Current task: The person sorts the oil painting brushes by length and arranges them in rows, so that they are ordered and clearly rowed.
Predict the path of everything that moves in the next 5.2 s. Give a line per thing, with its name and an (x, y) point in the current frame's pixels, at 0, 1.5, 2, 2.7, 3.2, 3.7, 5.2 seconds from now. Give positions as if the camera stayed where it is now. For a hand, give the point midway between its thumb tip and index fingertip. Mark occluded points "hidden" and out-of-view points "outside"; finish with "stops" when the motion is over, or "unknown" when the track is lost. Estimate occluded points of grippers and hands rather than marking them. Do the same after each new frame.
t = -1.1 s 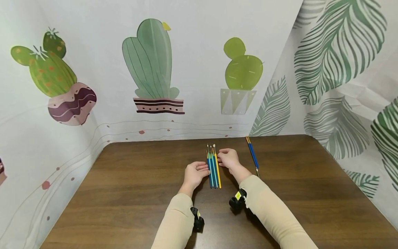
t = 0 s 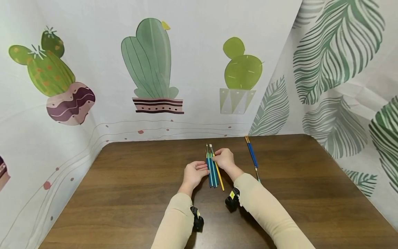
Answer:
long yellow paintbrush: (218, 168) (229, 169) (240, 171) (255, 173) (267, 180) (269, 188) (269, 198)
right hand: (214, 156) (230, 150) (239, 150) (252, 153) (262, 158) (265, 166) (262, 177)

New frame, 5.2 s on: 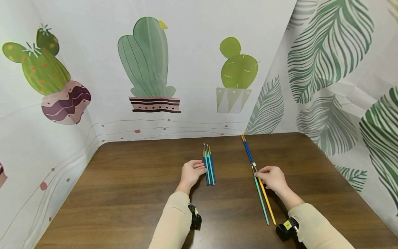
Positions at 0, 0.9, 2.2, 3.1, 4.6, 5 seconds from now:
right hand: (258, 175) (258, 174) (238, 160) (225, 157) (210, 156) (209, 157)

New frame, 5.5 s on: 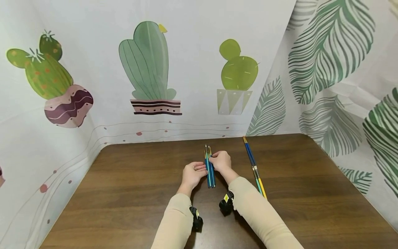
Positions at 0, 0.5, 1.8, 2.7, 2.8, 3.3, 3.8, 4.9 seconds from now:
short blue paintbrush: (213, 167) (218, 165) (240, 158) (251, 151) (251, 151) (254, 152) (254, 153) (251, 152)
right hand: (211, 158) (216, 156) (240, 146) (249, 142) (250, 142) (254, 143) stops

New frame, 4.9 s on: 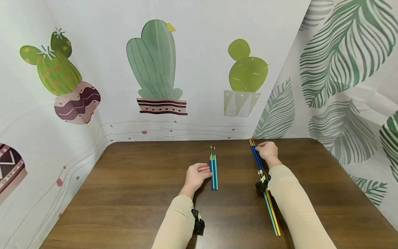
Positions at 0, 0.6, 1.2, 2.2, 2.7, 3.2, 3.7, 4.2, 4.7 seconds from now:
right hand: (259, 147) (259, 147) (253, 147) (231, 152) (224, 154) (219, 156) (219, 157) (215, 157) (214, 154)

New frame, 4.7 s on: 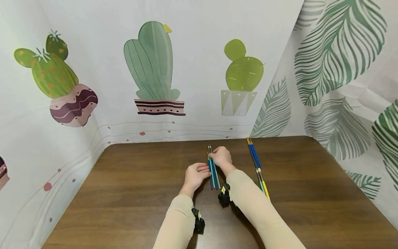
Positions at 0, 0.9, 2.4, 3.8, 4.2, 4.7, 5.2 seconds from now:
long green paintbrush: (215, 169) (221, 169) (255, 175) (273, 197) (273, 201) stops
right hand: (212, 154) (217, 153) (251, 154) (268, 174) (267, 178) stops

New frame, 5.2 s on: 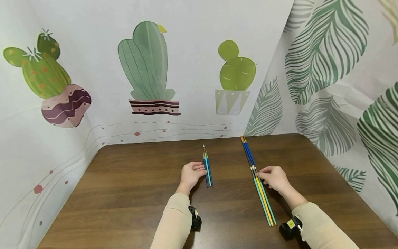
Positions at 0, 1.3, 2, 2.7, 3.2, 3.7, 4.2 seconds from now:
right hand: (259, 175) (239, 160) (226, 157) (214, 158) (210, 159) (207, 163) (209, 160)

